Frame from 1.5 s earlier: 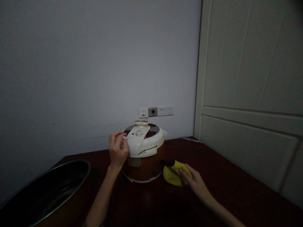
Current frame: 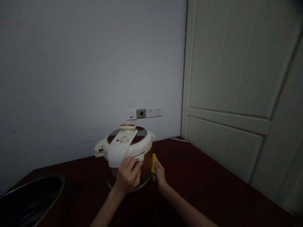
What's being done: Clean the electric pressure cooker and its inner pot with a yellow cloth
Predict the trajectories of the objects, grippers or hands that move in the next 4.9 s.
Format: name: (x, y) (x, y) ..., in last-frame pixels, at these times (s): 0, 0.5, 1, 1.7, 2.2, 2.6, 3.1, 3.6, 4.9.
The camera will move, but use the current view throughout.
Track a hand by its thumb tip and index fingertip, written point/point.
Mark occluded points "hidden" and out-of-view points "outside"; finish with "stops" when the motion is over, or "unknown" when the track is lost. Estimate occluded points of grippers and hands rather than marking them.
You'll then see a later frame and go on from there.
yellow and grey cloth: (154, 166) (155, 161) (152, 135) (153, 136) (152, 129) (140, 144) (143, 137) (144, 130) (141, 137)
left hand: (137, 166)/(143, 164) (138, 167)/(142, 165) (138, 167)/(144, 162) (139, 166)/(144, 164) (138, 168)/(144, 163) (121, 153)/(113, 146) (124, 156)/(111, 151) (124, 156)/(111, 148) (124, 156)/(110, 148)
right hand: (153, 160)/(152, 156) (154, 154)/(153, 149) (149, 129)/(149, 129) (151, 129)/(151, 129) (149, 126)/(149, 123) (138, 155)/(134, 145) (141, 138)/(140, 135) (141, 130)/(139, 129) (139, 140)/(136, 137)

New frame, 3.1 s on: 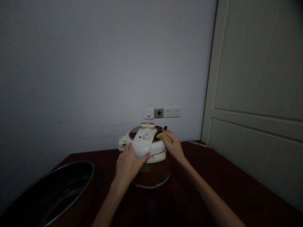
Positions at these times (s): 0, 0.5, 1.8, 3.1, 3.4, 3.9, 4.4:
yellow and grey cloth: (164, 136) (163, 129) (162, 136) (162, 127) (169, 146) (179, 178) (170, 217)
left hand: (146, 152)/(133, 146) (146, 153)/(133, 143) (145, 152)/(132, 143) (145, 152)/(132, 143) (146, 152)/(132, 143) (139, 156)/(138, 151) (165, 217)/(164, 205)
right hand: (162, 137)/(160, 133) (161, 129)/(158, 128) (160, 139)/(157, 135) (161, 126)/(159, 126) (170, 144)/(167, 137) (177, 170)/(177, 170) (166, 203)/(162, 202)

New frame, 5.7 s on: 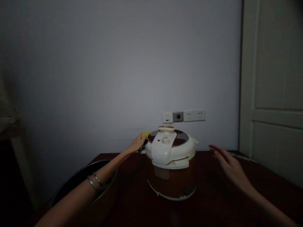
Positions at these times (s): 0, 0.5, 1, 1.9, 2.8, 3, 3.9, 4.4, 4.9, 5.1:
yellow and grey cloth: (145, 137) (142, 140) (144, 137) (139, 146) (149, 135) (150, 138) (161, 138) (165, 135) (158, 141) (162, 151)
left hand: (146, 136)/(147, 137) (142, 141)/(146, 140) (146, 136)/(147, 139) (139, 147)/(143, 146) (154, 134)/(156, 132) (154, 142)/(156, 134) (164, 135)/(170, 133) (176, 138)/(178, 138) (165, 143)/(166, 137) (175, 165)/(178, 155)
right hand: (214, 153)/(210, 147) (192, 139)/(188, 137) stops

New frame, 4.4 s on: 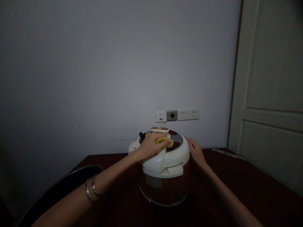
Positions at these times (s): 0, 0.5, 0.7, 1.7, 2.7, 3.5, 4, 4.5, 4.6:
yellow and grey cloth: (159, 140) (151, 147) (154, 160) (164, 174) (166, 199) (202, 167) (194, 170) (193, 164) (193, 164)
left hand: (171, 143)/(172, 143) (158, 150)/(159, 142) (169, 175)/(173, 164) (180, 193)/(185, 184) (157, 194)/(161, 189) (145, 157)/(145, 151) (154, 159)/(148, 150) (159, 163)/(149, 153) (159, 163)/(150, 154)
right hand: (187, 142)/(182, 139) (188, 141)/(182, 138) (188, 141)/(182, 138) (192, 143)/(190, 135) outside/(180, 182) (203, 161)/(204, 158) (198, 161)/(187, 159) (196, 157)/(187, 153) (196, 159)/(188, 156)

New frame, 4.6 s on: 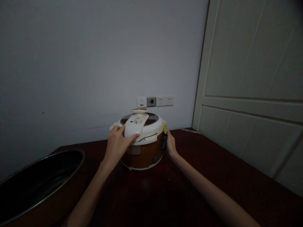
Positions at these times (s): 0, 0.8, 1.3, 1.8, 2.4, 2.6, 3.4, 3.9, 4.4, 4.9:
yellow and grey cloth: (165, 136) (164, 144) (162, 145) (156, 152) (152, 153) (151, 149) (156, 162) (146, 163) (124, 157) (135, 163)
left hand: (137, 134)/(129, 129) (137, 134)/(129, 129) (137, 134)/(129, 129) (137, 135)/(129, 130) (137, 135)/(130, 130) (137, 135)/(130, 129) (135, 134)/(129, 128) (110, 129)/(113, 127) (110, 129)/(116, 131) (110, 129)/(116, 128)
right hand: (167, 132)/(161, 132) (165, 135)/(160, 135) (163, 141)/(163, 135) (158, 164)/(152, 159) (154, 164)/(145, 161) (152, 161)/(144, 156) (159, 172)/(149, 172) (147, 176)/(139, 174) (119, 173)/(119, 169) (131, 177)/(124, 172)

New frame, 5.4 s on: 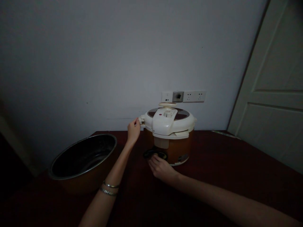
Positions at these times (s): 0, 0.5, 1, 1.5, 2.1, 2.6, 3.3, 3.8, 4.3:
yellow and grey cloth: (156, 154) (176, 175) (189, 184) (143, 160) (146, 146) (147, 136) (148, 136) (150, 151) (158, 150)
left hand: (138, 119)/(142, 119) (137, 119)/(136, 113) (180, 170)/(178, 155) (141, 153)/(142, 153) unknown
right hand: (151, 167)/(148, 162) (178, 188)/(164, 182) (188, 171)/(183, 165) (193, 167)/(189, 164) (200, 173)/(196, 170) (200, 174)/(195, 172) (201, 175)/(195, 172) stops

